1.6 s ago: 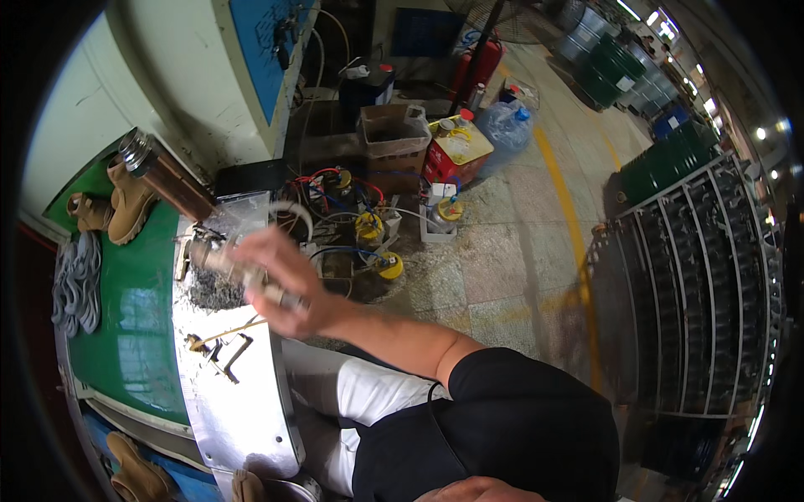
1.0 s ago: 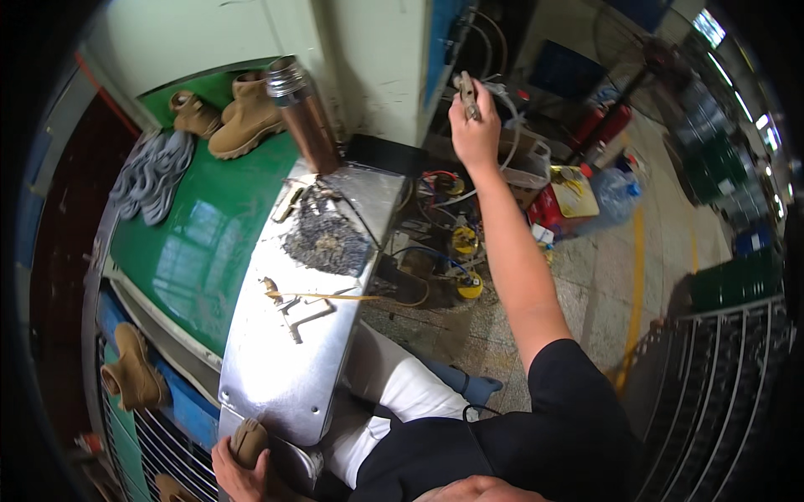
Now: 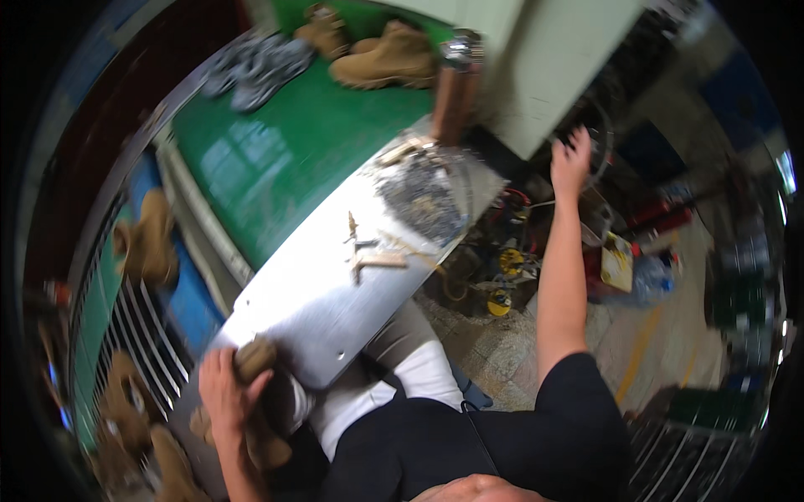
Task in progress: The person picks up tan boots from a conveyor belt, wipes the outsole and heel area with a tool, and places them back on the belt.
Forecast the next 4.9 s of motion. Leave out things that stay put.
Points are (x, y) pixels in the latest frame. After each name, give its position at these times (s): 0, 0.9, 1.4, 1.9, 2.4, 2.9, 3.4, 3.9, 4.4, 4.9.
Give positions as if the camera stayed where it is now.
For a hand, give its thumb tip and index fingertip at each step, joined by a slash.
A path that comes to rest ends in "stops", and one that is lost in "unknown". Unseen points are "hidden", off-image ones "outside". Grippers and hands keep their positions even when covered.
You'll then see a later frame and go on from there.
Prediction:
metal applicator gun with yellow hose: (364, 255) (374, 314) (222, 375) (282, 361) (316, 380) (311, 370) (289, 382) (330, 389) (358, 393) (365, 395)
tan boot: (256, 395) (235, 409) (224, 391) (215, 380) (223, 379) (231, 382) (231, 396) (244, 382) (249, 394) (269, 404)
left hand: (265, 377)/(233, 355) (191, 404)/(146, 357) (180, 375)/(147, 316) (155, 363)/(147, 298) (142, 355)/(140, 305) (165, 405)/(172, 391) (245, 459)/(259, 449) (274, 431)/(310, 417) (295, 406)/(345, 396) (297, 360)/(349, 347)
right hand: (557, 141)/(579, 126) (373, 327)/(357, 298) (231, 384)/(186, 359) (291, 373)/(259, 345) (320, 392)/(293, 371) (308, 381)/(293, 360) (285, 390)/(273, 371) (329, 400)/(313, 383) (358, 408)/(344, 389) (365, 402)/(352, 380)

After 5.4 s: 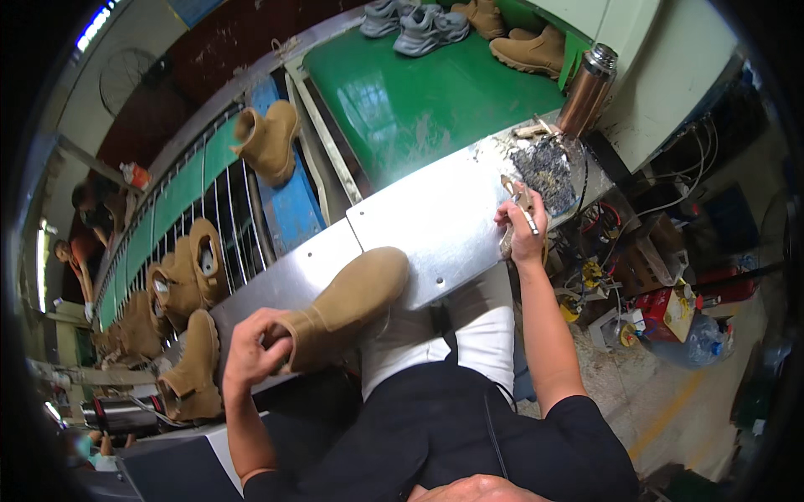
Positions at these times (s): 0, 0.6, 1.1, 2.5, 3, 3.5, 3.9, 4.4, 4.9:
metal applicator gun with yellow hose: (521, 207) (513, 216) (535, 225) (446, 280) (365, 234) (396, 291) (393, 286) (366, 286) (388, 313)
tan boot: (342, 307) (436, 89) (480, 75) stops
tan boot: (206, 261) (206, 261) hidden (281, 280) (289, 252) (298, 259) (292, 283) (289, 303) (306, 284)
left hand: (284, 335)/(282, 312) (423, 70)/(422, 65) (210, 113)/(206, 111) (282, 240)/(258, 194) (261, 204)/(260, 166) (236, 203)/(240, 175) (215, 263)/(226, 255) (268, 362)/(284, 357) (319, 340)/(355, 336)
right hand: (513, 204)/(514, 186) (504, 219)/(510, 197) (528, 221)/(537, 198) (438, 296)/(432, 261) (353, 245)/(341, 209) (390, 300)/(381, 274) (386, 292)/(378, 273) (355, 288)/(353, 268) (377, 320)/(369, 299)

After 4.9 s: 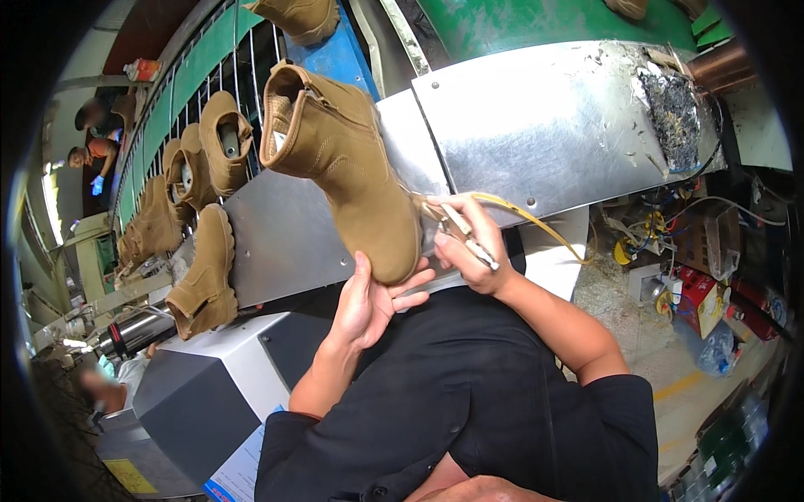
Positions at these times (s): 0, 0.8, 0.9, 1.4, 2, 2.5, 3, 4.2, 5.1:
metal applicator gun with yellow hose: (457, 227) (502, 251) (487, 253) (655, 155) (645, 156) (658, 168) (665, 171) (579, 227) (507, 173)
tan boot: (345, 169) (353, 200) (350, 208) (344, 204) (442, 44) outside stops
tan boot: (225, 142) (225, 142) (225, 142) (225, 142) (225, 142) (225, 142) (257, 122) (373, 225) (347, 154)
left hand: (358, 250)/(404, 243) (428, 180)/(498, 194) (422, 167)/(494, 174) (251, 227)/(253, 218) outside (565, 19)/outside (249, 88)/(228, 103) (346, 150)/(312, 45) (292, 44)/(307, 2)
right hand: (442, 236)/(433, 203) (485, 251)/(493, 213) (475, 247)/(478, 215) (650, 151)/(652, 127) (636, 154)/(646, 130) (650, 157)/(660, 132) (666, 158)/(675, 136) (567, 235)/(570, 191) (488, 189)/(485, 139)

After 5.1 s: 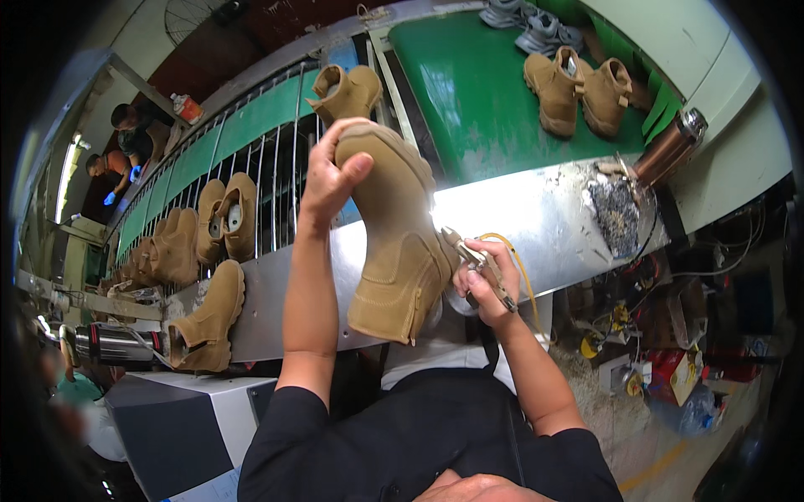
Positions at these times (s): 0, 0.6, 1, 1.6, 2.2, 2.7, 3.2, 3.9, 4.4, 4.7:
metal applicator gun with yellow hose: (481, 266) (471, 290) (456, 276) (434, 295) (488, 331) (494, 326) (486, 280) (632, 273) (538, 294) (526, 308)
tan boot: (397, 232) (366, 251) (340, 247) (353, 263) (364, 272) (372, 296) (389, 291) (487, 222) (482, 228) (478, 229)
left hand: (369, 159)/(370, 126) (284, 174)/(304, 158) (264, 256)/(278, 253) (337, 328)/(362, 329) (407, 316)/(449, 333) (444, 278)/(490, 297) (342, 381)/(352, 344) (486, 208)/(465, 173) (492, 220)/(471, 191) (484, 223)/(466, 191)
right hand: (468, 277)/(468, 243) (466, 297)/(459, 272) (444, 278)/(441, 259) (423, 297)/(422, 274) (478, 338)/(472, 317) (483, 329)/(489, 302) (473, 286)/(468, 262) (622, 258)/(628, 245) (528, 290)/(537, 269) (520, 303)/(534, 280)

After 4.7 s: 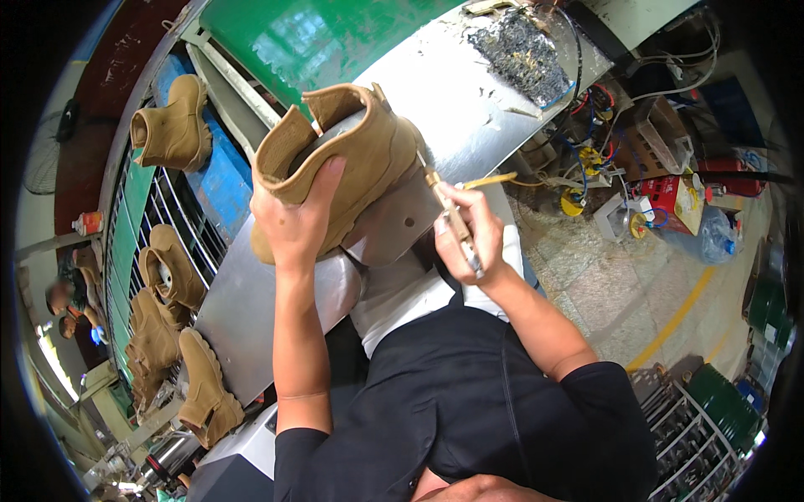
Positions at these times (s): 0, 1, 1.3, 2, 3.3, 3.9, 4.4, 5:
metal applicator gun with yellow hose: (454, 222) (515, 113) (548, 116) (550, 95) (527, 96) (299, 200) (357, 228) (380, 256)
tan boot: (339, 166) outside stops
tan boot: (171, 266) (171, 266) (171, 266) (161, 251) (231, 334) (243, 276) (235, 256) (262, 265)
left hand: (336, 157)/(297, 135) (322, 11)/outside (160, 193)/(141, 182) (169, 223)/(173, 224) (192, 334)/(140, 287) (194, 226)/(169, 165) (152, 222)/(162, 166) (167, 273)/(175, 249)
right hand: (443, 220)/(446, 185) (499, 110)/(509, 81) (534, 108)/(543, 81) (536, 89)/(547, 65) (515, 90)/(530, 72) (298, 233)/(252, 179) (348, 245)/(330, 205) (371, 268)/(357, 239)

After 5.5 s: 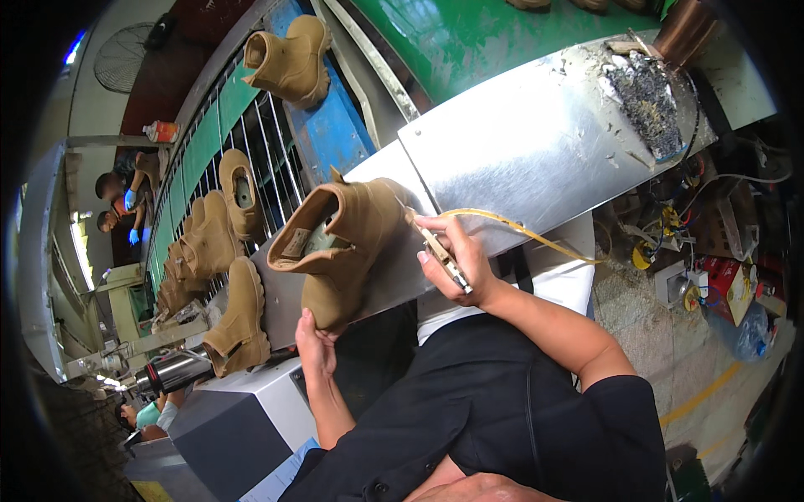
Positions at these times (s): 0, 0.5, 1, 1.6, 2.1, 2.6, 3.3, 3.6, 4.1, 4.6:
metal applicator gun with yellow hose: (438, 251) (443, 248) (520, 262) (492, 288) (642, 147) (637, 142) (649, 148) (658, 146) (659, 141) (658, 136)
tan boot: (339, 245) (357, 218) (359, 231) (368, 245) (367, 242) (377, 88) outside stops
tan boot: (240, 195) (240, 195) (240, 195) (240, 195) (240, 195) (240, 195) (240, 195) (261, 180) (253, 176) (235, 300)
left hand: (303, 311)/(316, 300) (363, 302)/(405, 295) (426, 263)/(484, 270) (440, 212)/(499, 212) (293, 278)/(284, 251) (355, 7)/(357, 2) (265, 83)/(261, 77) (261, 144)/(249, 159) (238, 140)/(220, 156) (270, 247)/(203, 218)
right hand: (426, 257)/(423, 220) (427, 259)/(422, 225) (504, 276)/(492, 249) (485, 290)/(481, 254) (629, 143)/(630, 115) (628, 140)/(633, 113) (640, 139)/(649, 114) (659, 149)/(664, 122) (651, 134)/(656, 108) (654, 122)/(659, 106)

